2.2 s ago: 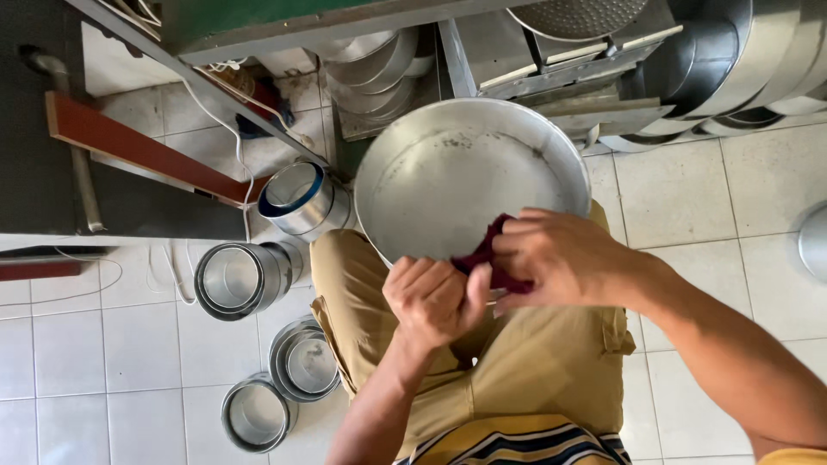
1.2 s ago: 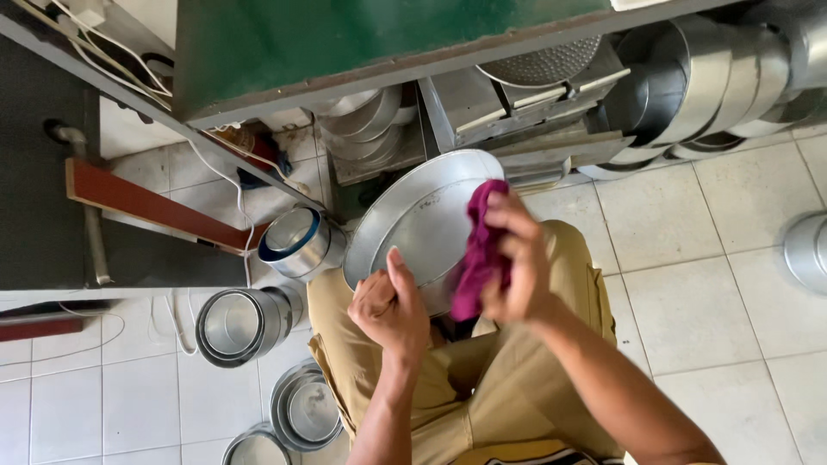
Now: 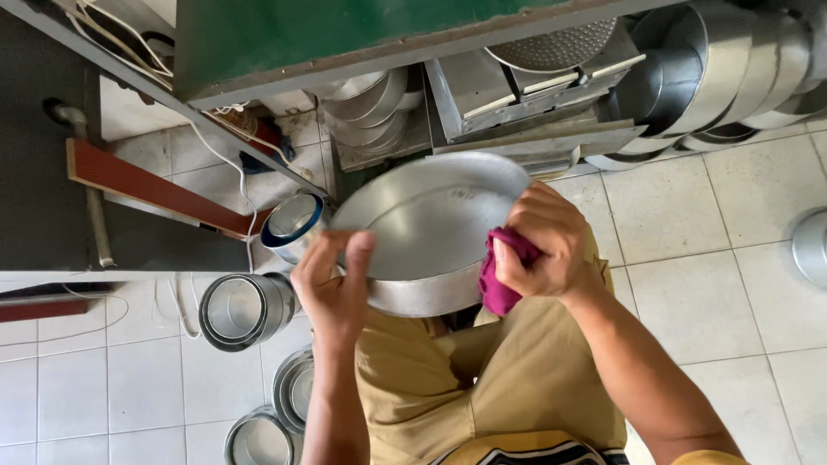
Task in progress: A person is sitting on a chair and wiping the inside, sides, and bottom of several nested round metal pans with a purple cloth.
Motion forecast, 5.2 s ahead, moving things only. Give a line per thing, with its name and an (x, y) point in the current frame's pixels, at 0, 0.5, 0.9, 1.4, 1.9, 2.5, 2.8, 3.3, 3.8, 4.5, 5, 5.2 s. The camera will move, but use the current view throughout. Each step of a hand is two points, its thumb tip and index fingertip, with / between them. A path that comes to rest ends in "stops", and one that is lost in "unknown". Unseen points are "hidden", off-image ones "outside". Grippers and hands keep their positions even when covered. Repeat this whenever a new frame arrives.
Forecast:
large round aluminum pan: (432, 232) (432, 200) (431, 217) (425, 211) (429, 204) (434, 192) (434, 218) (429, 219) (406, 208) (442, 203) (426, 207) (422, 189)
purple cloth: (505, 267) (487, 270) (469, 262) (467, 262) (455, 263) (468, 262) (528, 247) (519, 253) (523, 245) (512, 273) (496, 258) (473, 280)
left hand: (368, 232)/(368, 242) (442, 247)/(441, 285) (391, 231)/(405, 284) (429, 223)/(422, 276) (403, 220)/(405, 282) (409, 226)/(424, 280) (364, 249)/(381, 305) (368, 252)/(371, 321) (353, 269)/(345, 328) (413, 259)/(406, 309) (390, 243)/(401, 304) (409, 252)/(401, 309)
right hand: (492, 243)/(514, 256) (469, 260)/(493, 262) (446, 250)/(467, 257) (449, 243)/(477, 260) (426, 279)/(441, 269) (444, 264)/(479, 272) (530, 232)/(537, 235) (522, 256)/(522, 249) (523, 255)/(521, 233) (506, 263)/(524, 265) (490, 257)/(486, 222) (468, 305)/(472, 261)

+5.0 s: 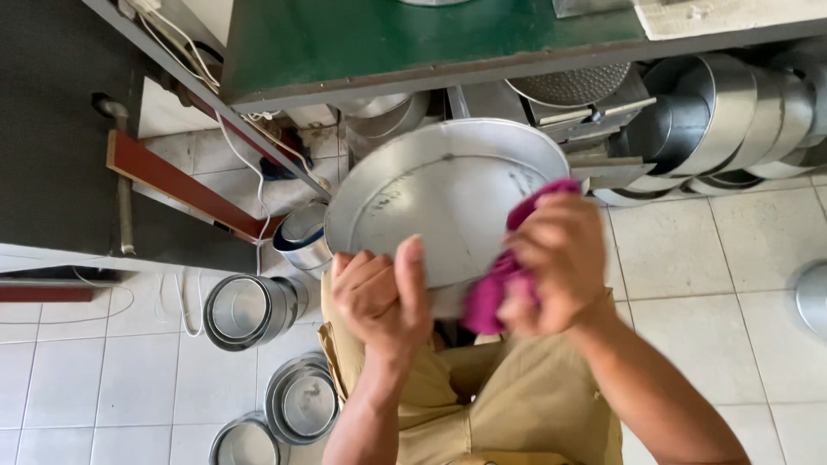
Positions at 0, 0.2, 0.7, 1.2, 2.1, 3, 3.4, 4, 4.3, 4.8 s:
large round aluminum pan: (447, 214) (444, 199) (456, 190) (455, 198) (449, 219) (451, 198) (464, 238) (466, 196) (461, 219) (473, 233)
purple cloth: (509, 267) (484, 290) (496, 268) (471, 275) (557, 223) (511, 299) (555, 270) (536, 263) (552, 267) (526, 212)
left hand: (412, 245)/(415, 305) (428, 255)/(415, 310) (440, 230)/(420, 287) (452, 213)/(420, 281) (382, 229)/(402, 293) (421, 287)/(428, 329) (392, 272)/(393, 332) (477, 285)/(446, 281) (413, 294)/(400, 344) (403, 267)/(392, 313)
right hand: (504, 266)/(501, 234) (478, 313)/(484, 272) (490, 264)/(501, 252) (461, 268)/(471, 254) (569, 215)/(549, 210) (512, 320)/(516, 298) (558, 247)/(556, 257) (539, 231)/(552, 251) (576, 324)/(539, 254) (519, 264)/(508, 208)

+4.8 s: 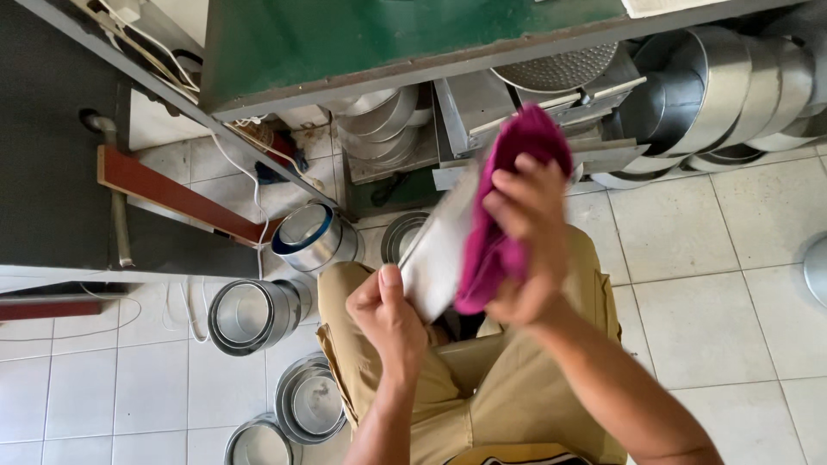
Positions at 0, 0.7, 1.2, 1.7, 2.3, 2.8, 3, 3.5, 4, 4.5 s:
large round aluminum pan: (459, 230) (469, 220) (453, 225) (458, 230) (465, 220) (464, 220) (414, 214) (433, 216) (456, 237) (462, 222)
purple cloth: (507, 207) (458, 218) (492, 177) (471, 184) (399, 265) (413, 289) (498, 219) (496, 207) (456, 196) (456, 218)
left hand: (390, 269)/(383, 315) (374, 241)/(413, 278) (364, 248)/(412, 258) (368, 256)/(389, 240) (365, 262)/(385, 231) (376, 246)/(392, 220) (317, 263)/(337, 228) (335, 269)/(363, 241) (350, 278)/(394, 248) (365, 249)/(408, 258)
right hand: (502, 261)/(489, 203) (461, 244)/(442, 196) (500, 186)/(499, 129) (481, 193)/(475, 128) (389, 305)/(356, 264) (411, 324)/(372, 281) (497, 230)/(483, 186) (499, 201)/(509, 144) (445, 210)/(429, 150) (445, 296)/(409, 240)

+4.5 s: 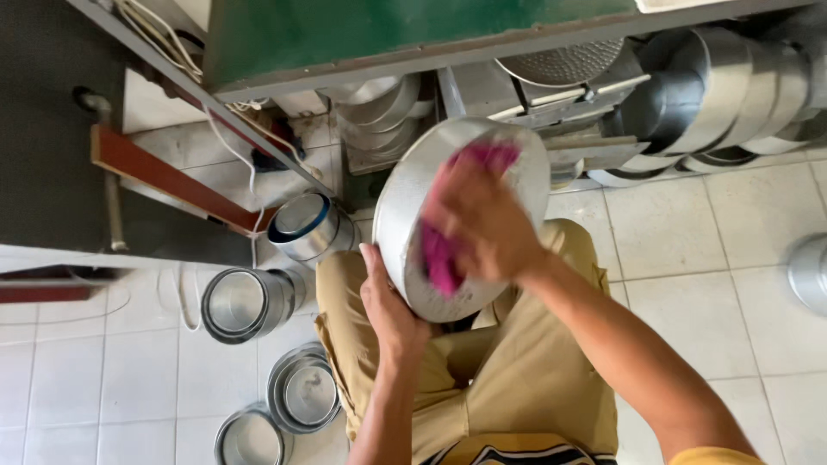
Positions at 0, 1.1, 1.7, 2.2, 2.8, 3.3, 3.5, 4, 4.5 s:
large round aluminum pan: (461, 220) (458, 233) (452, 233) (439, 242) (423, 255) (426, 233) (429, 247) (409, 226) (402, 226)
purple cloth: (457, 214) (519, 191) (486, 198) (461, 246) (495, 245) (471, 242) (529, 213) (488, 219) (463, 216)
left hand: (366, 245)/(408, 255) (381, 279)/(403, 322) (394, 266)/(385, 314) (417, 264)/(394, 314) (395, 293)/(354, 333) (409, 255)/(374, 298) (341, 260)/(329, 297) (358, 197)/(366, 279) (355, 187)/(367, 269)
right hand: (446, 291)/(411, 236) (477, 265)/(449, 218) (500, 179)/(466, 173) (434, 264)/(408, 222) (484, 243)/(462, 223) (455, 247)/(450, 214) (515, 194)/(514, 200) (465, 202)/(490, 205) (452, 206)/(448, 187)

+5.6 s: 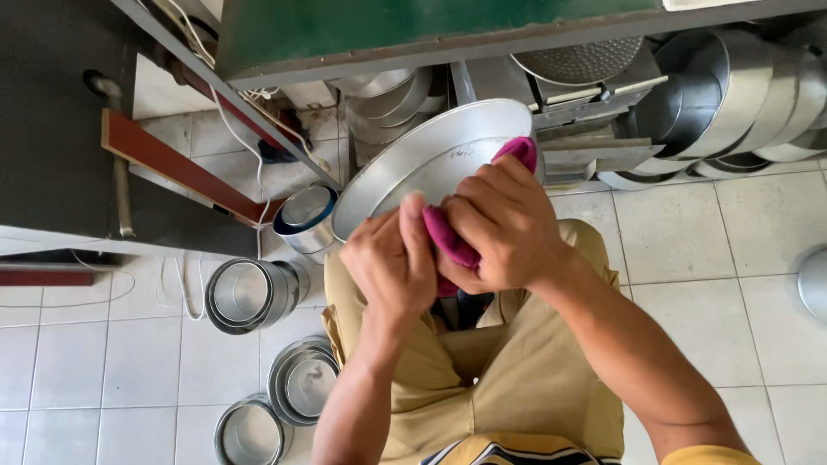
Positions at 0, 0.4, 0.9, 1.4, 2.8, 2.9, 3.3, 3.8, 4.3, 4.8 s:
large round aluminum pan: (437, 181) (433, 182) (429, 192) (444, 188) (475, 188) (485, 184) (487, 200) (474, 199) (465, 213) (441, 214)
purple cloth: (465, 225) (478, 221) (500, 230) (529, 201) (533, 148) (475, 199) (488, 171) (462, 169) (464, 180) (461, 183)
left hand: (417, 202)/(422, 253) (422, 193)/(412, 262) (419, 208)/(421, 274) (399, 201)/(404, 266) (381, 213)/(402, 263) (381, 202)/(413, 244) (386, 211)/(426, 242) (366, 222)/(404, 210) (372, 241)/(397, 281) (379, 245)/(386, 282)
right hand: (438, 225)/(448, 222) (465, 217)/(480, 214) (484, 235)/(502, 227) (516, 193)/(536, 200) (545, 169)/(568, 83) (448, 248)/(435, 201) (488, 217)/(475, 157) (425, 228)/(407, 168) (434, 237)/(408, 179) (432, 232)/(407, 185)

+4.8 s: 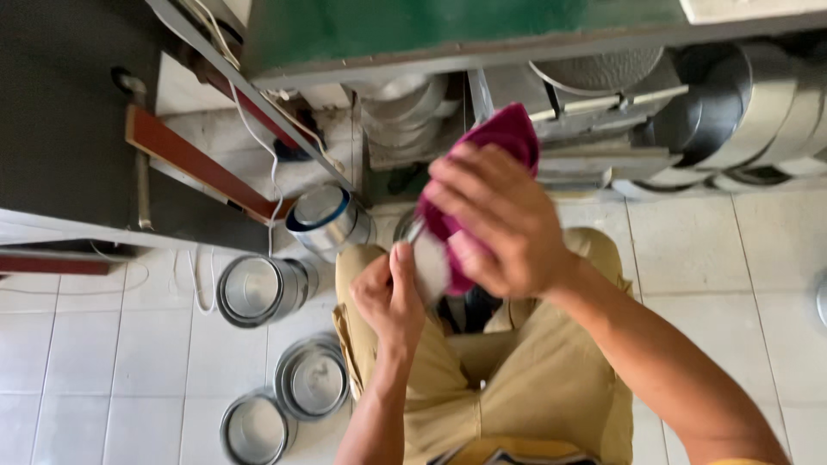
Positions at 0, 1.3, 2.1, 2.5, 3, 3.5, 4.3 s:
large round aluminum pan: (459, 222) (440, 204) (500, 194) (472, 213) (505, 271) (521, 298) (485, 229)
purple cloth: (481, 191) (563, 200) (558, 308) (486, 314) (445, 291) (454, 269) (443, 291)
left hand: (397, 251)/(402, 288) (325, 270)/(356, 229) (408, 261)/(419, 241) (413, 286)/(385, 247) (424, 291)/(423, 266) (435, 309)/(441, 273) (388, 267)/(395, 239)
right hand: (451, 239)/(427, 192) (584, 165)/(555, 177) (543, 304)/(551, 304) (465, 336)/(462, 331) (477, 336)/(448, 311) (457, 321)/(436, 304) (457, 323)/(483, 329)

